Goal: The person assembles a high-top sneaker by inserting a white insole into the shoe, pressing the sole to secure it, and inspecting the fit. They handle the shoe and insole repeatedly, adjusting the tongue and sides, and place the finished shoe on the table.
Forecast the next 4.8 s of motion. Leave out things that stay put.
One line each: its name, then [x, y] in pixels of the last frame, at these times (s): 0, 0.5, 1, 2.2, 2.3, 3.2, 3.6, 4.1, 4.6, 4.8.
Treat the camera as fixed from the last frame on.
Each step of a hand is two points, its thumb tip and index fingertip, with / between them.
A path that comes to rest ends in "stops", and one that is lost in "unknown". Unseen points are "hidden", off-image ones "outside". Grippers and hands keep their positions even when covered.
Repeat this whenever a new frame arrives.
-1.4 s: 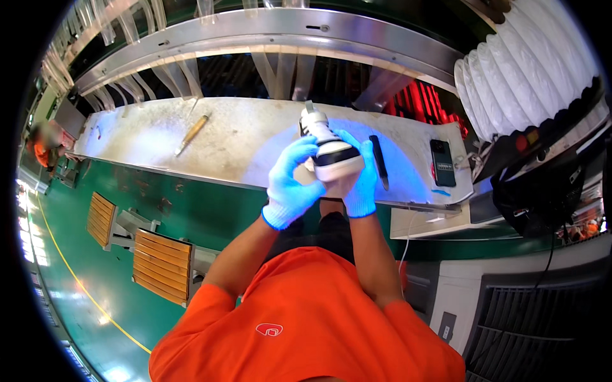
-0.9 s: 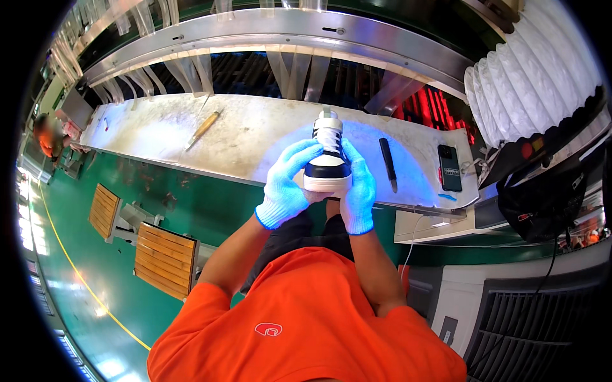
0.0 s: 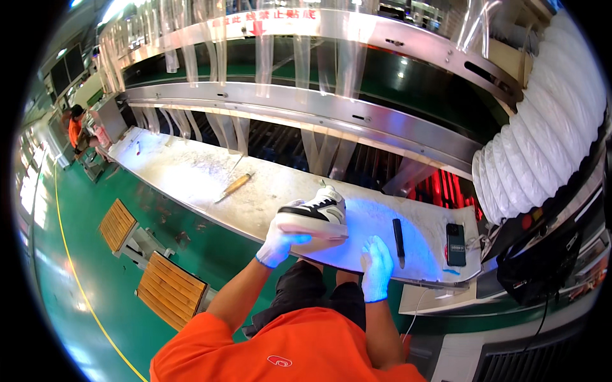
black and white high-top sneaker: [316, 216] [344, 238] [340, 221] [328, 222] [342, 225] [410, 8] hidden hidden hidden hidden
left hand: [307, 240]/[303, 207] [305, 231]/[319, 198] [313, 203]/[317, 201] [282, 203]/[284, 198] [282, 203]/[283, 200] [298, 212]/[294, 206] [313, 201]/[310, 193] [343, 179]/[334, 182] stops
right hand: [372, 246]/[374, 237] [363, 261]/[370, 236] [353, 232]/[369, 211] [336, 237]/[345, 222] [359, 237]/[368, 222] [406, 190]/[411, 194] [406, 213]/[410, 218] [403, 212]/[407, 216] [401, 209]/[404, 215] [402, 205]/[404, 212]

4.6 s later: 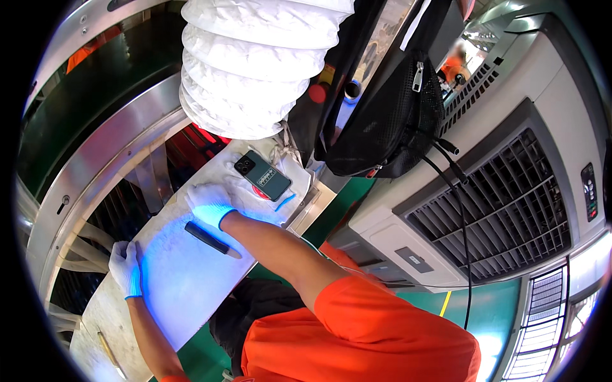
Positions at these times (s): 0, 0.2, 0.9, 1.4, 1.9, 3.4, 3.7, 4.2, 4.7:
black pointed hand tool: [211, 240] [211, 240] [211, 240] [211, 240] [213, 239] [156, 257] [152, 266] [151, 253] [167, 253]
left hand: [129, 243]/[128, 247] [129, 243]/[129, 246] [199, 267]/[186, 239] [220, 278]/[202, 245] [225, 255]/[211, 234] [137, 247]/[138, 235] [129, 243]/[136, 240] [132, 246]/[135, 236] [149, 243]/[154, 242]

